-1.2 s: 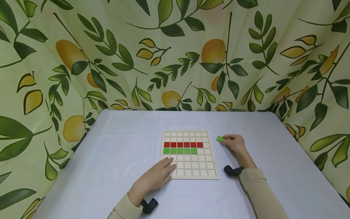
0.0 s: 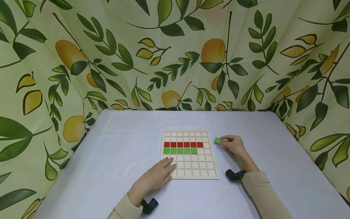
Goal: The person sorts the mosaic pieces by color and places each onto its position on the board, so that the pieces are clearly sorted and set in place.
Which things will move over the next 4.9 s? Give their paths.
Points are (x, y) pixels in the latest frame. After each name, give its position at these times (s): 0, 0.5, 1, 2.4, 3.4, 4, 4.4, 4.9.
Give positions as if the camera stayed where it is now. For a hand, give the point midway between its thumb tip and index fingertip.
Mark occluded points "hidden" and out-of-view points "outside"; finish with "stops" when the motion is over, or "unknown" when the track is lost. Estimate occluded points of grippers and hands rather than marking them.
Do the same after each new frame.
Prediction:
green square mosaic tile: (218, 141) (215, 142) (213, 143) (208, 146) (203, 149) stops
right hand: (223, 142) (220, 143) (219, 145) (212, 148) (207, 152) stops

